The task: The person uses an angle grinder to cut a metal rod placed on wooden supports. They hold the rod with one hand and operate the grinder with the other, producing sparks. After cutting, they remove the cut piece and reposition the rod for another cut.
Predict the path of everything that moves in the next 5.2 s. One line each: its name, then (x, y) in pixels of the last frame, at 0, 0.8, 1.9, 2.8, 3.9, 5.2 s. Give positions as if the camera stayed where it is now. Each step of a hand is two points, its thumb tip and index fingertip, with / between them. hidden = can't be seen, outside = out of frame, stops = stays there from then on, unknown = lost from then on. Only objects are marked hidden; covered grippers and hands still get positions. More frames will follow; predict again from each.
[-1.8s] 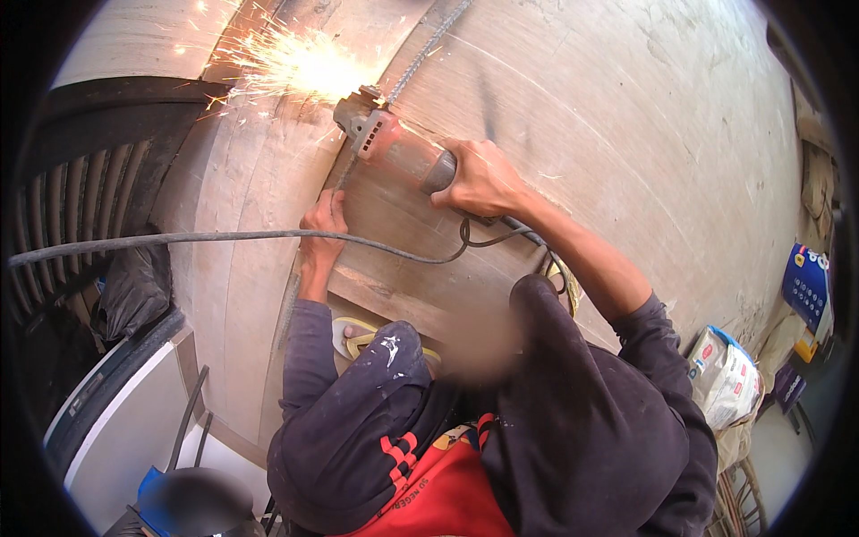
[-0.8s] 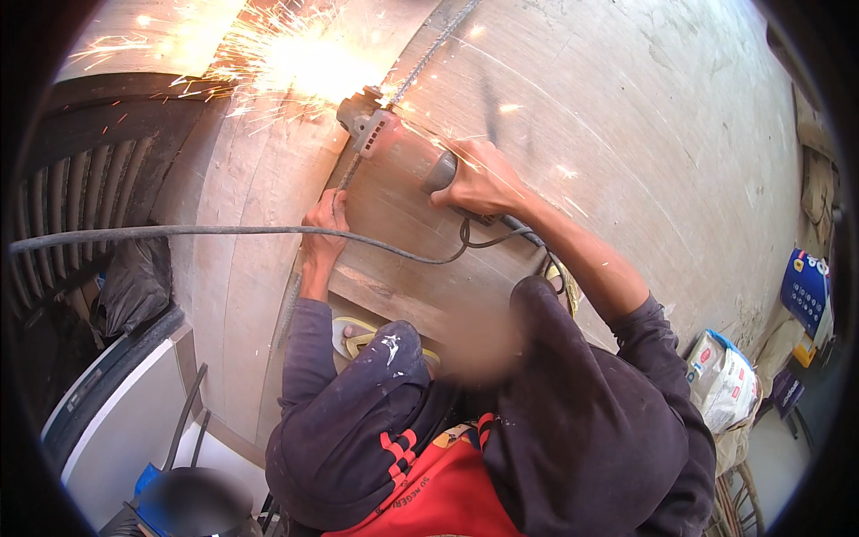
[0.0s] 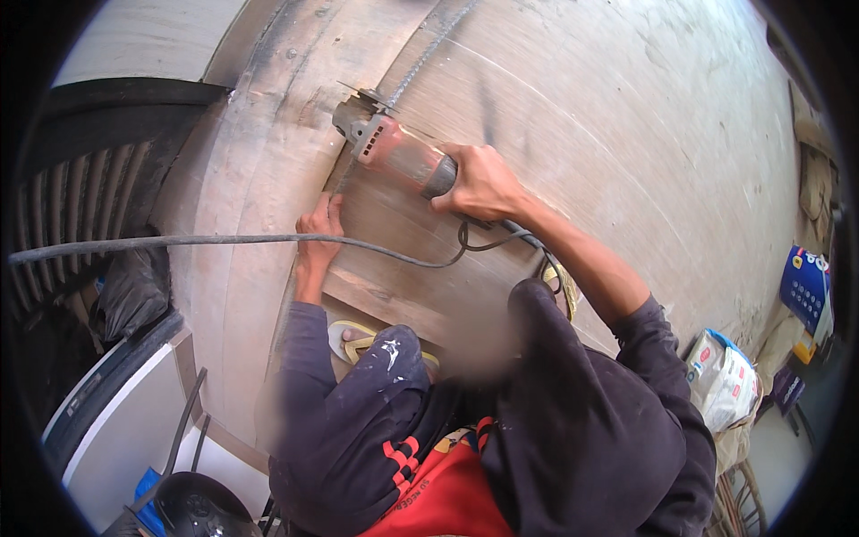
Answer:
red angle grinder: (397, 150) (397, 157) (394, 156) (394, 155) (396, 157) (320, 190)
left hand: (337, 197)/(334, 199) (330, 195)/(332, 211) (333, 196)/(333, 206) (335, 197)/(335, 202) (338, 199)/(338, 202) (423, 282)/(402, 214)
right hand: (440, 201)/(439, 164) (439, 207)/(442, 170) (438, 205)/(444, 171) (437, 202)/(444, 173) (434, 212)/(438, 175) (382, 261)/(360, 194)

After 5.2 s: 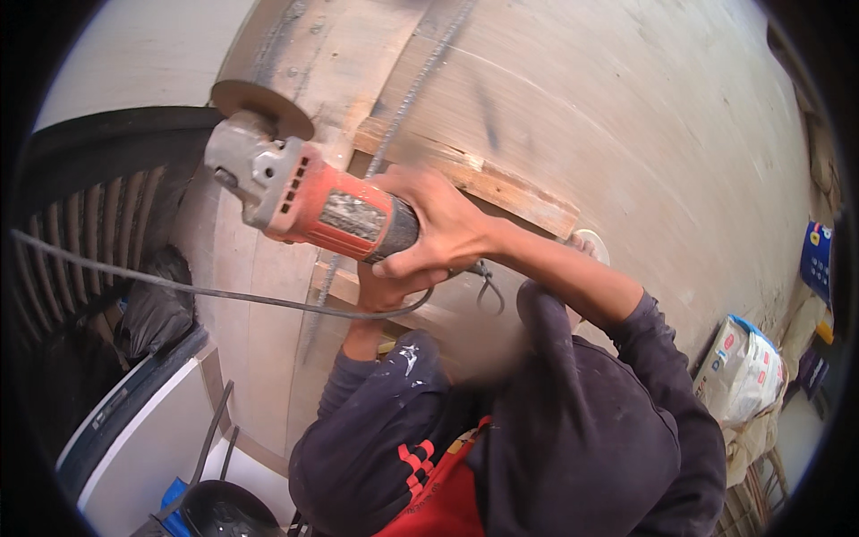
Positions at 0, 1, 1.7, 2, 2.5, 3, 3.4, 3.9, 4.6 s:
red angle grinder: (322, 204) (434, 189) (220, 214) (257, 181) (263, 176) (257, 185) stops
long ribbed metal rod: (377, 158) (377, 158) (377, 158) (377, 158) (377, 158) (377, 158) (390, 174) (404, 178) (403, 166)
left hand: (435, 285)/(411, 220) (472, 306)/(430, 224) (246, 248)/(210, 230) (271, 218)/(239, 199) (277, 212)/(248, 193) (243, 247)/(227, 244) (362, 223)/(352, 222) (371, 228)/(359, 242) (365, 227)/(356, 232)
right hand: (391, 267)/(366, 204) (499, 170)/(435, 162) (473, 273)/(473, 245) (502, 269)/(506, 245) (525, 265)/(531, 244) (509, 252)/(514, 231) (465, 107)/(469, 85) (397, 53)/(395, 25) (470, 60)/(459, 44)

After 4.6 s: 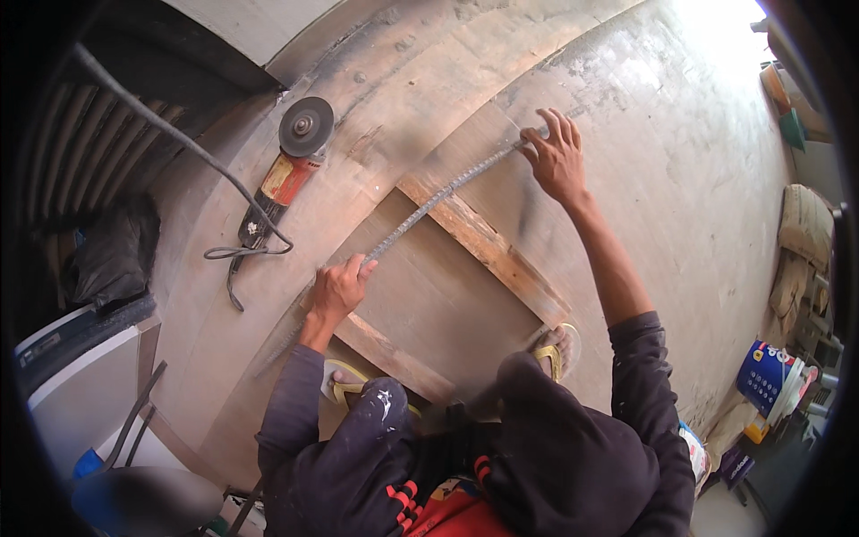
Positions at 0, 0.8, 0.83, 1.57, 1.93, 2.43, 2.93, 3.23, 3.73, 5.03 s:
long ribbed metal rod: (419, 213) (433, 245) (434, 247) (437, 244) (435, 248) (361, 280) (408, 229) (446, 202) (374, 192) (419, 257)
short ribbed metal rod piece: hidden hidden hidden hidden hidden (502, 208) (603, 277) (660, 385) (544, 477) hidden
left hand: (373, 264)/(359, 265) (386, 270)/(371, 286) (386, 272)/(372, 287) (384, 277)/(368, 286) (391, 275)/(370, 287) (361, 290)/(340, 301) (413, 237)/(410, 216) (430, 222)/(428, 205) (336, 237)/(326, 215) (340, 305)/(340, 294)
right hand: (528, 146)/(526, 128) (527, 156)/(536, 123) (527, 157)/(536, 124) (553, 187)/(576, 182) (561, 199)/(586, 194) (507, 200)/(534, 213) (600, 305)/(592, 297) (643, 398)/(641, 383) (528, 479)/(529, 481) (616, 352)/(624, 338)

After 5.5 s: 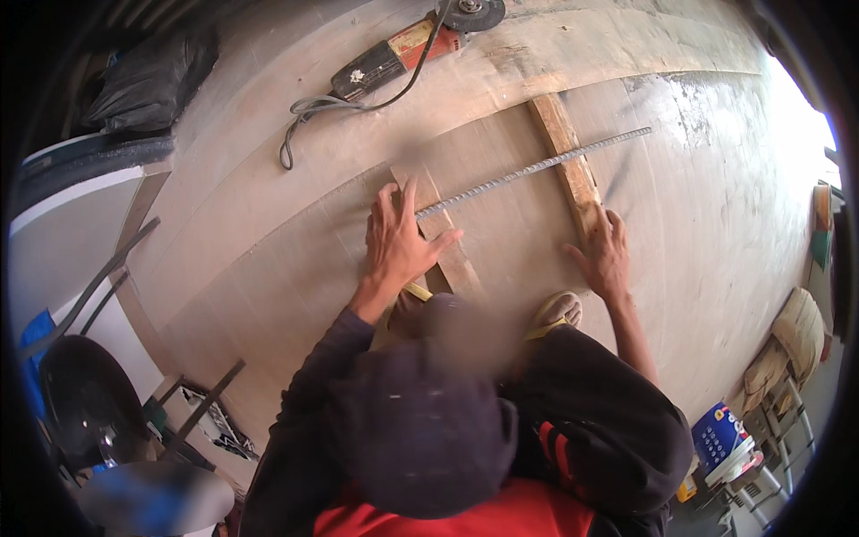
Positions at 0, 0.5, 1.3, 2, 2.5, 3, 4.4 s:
red angle grinder: (416, 46) (416, 46) (416, 46) (416, 46) (416, 46) (422, 42) (658, 301)
long ribbed metal rod: (517, 175) (529, 170) (524, 173) (535, 171) stops
longer chipped wooden support block: (574, 181) (575, 182) (583, 196) (588, 187) (599, 190) stops
left hand: (451, 233)/(413, 174) (435, 224)/(392, 171) (448, 215)/(441, 203) (441, 219)/(437, 201) (348, 63)/(344, 49) (412, 71)/(391, 49) (624, 367)/(651, 267)
right hand: (576, 244)/(601, 205) (570, 218)/(586, 187) (570, 164)/(563, 151) (591, 229)/(606, 211) (542, 289)/(549, 272) (548, 297)/(553, 280) (687, 317)/(666, 242)

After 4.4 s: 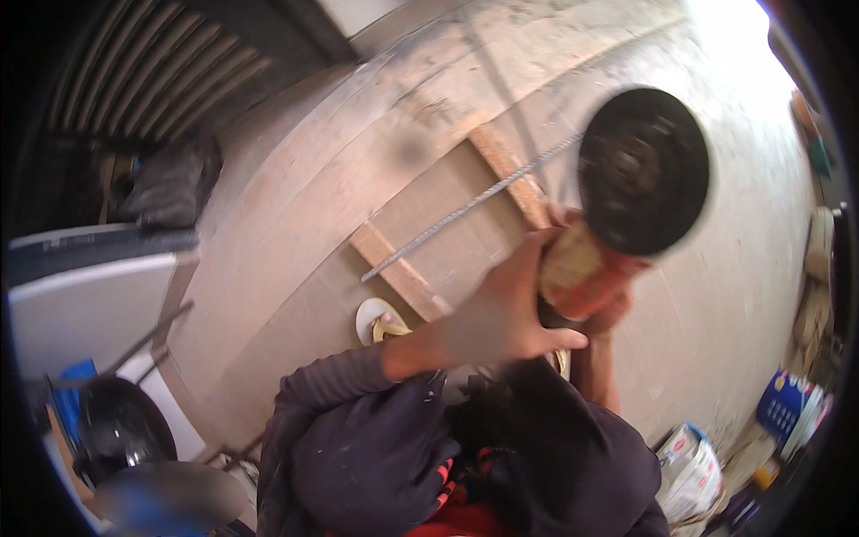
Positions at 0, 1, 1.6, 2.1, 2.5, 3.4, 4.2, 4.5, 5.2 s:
red angle grinder: (593, 262) (630, 243) (633, 255) (617, 214) (618, 174) (549, 189) (574, 160) (603, 167) (717, 197)
long ribbed metal rod: (476, 201) (476, 201) (476, 201) (476, 201) (483, 195) (489, 168) (481, 170) stops
left hand: (578, 339)/(565, 230) (575, 343)/(578, 285) (580, 345)/(581, 284) (587, 322)/(593, 274) (441, 225)/(431, 221) (458, 195)/(446, 191) (476, 194)/(478, 162) (538, 197)/(558, 192) (343, 179)/(357, 175)
right hand: (631, 265)/(577, 203) (672, 256)/(624, 198) (666, 261)/(616, 222) (617, 275)/(566, 220) (625, 199)/(597, 186) (552, 244)/(551, 190) (570, 206)/(546, 172) (611, 215)/(566, 168) (685, 256)/(685, 175)

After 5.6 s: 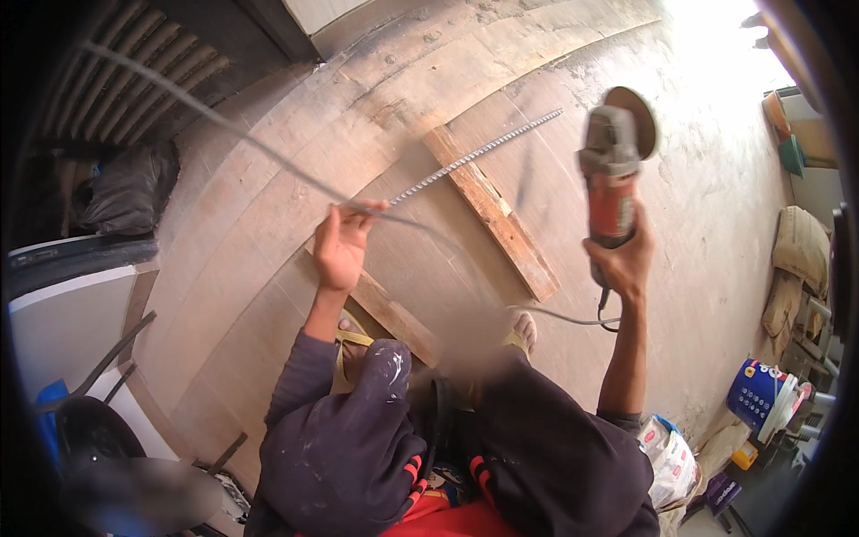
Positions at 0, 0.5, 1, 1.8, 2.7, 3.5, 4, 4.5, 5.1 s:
red angle grinder: (613, 195) (497, 200) (471, 205) (465, 208) (466, 202) (456, 191) (467, 195) (470, 207) (512, 201)
long ribbed metal rod: (443, 172) (441, 173) (477, 152) (465, 156) (467, 149) (494, 166) (494, 166) (469, 157) (461, 161)
left hand: (322, 206)/(358, 200) (409, 204)/(396, 211) (412, 203)/(398, 197) (413, 201)/(395, 201) (410, 201)/(391, 201) (468, 232)/(470, 214) (453, 234)/(437, 208) (401, 205)/(392, 206) (413, 203)/(396, 208)
right hand: (590, 241)/(616, 200) (506, 246)/(516, 198) (492, 247)/(497, 205) (490, 249)/(493, 206) (488, 249)/(494, 203) (464, 251)/(488, 194) (483, 256)/(494, 204) (493, 260)/(501, 217) (515, 254)/(525, 206)

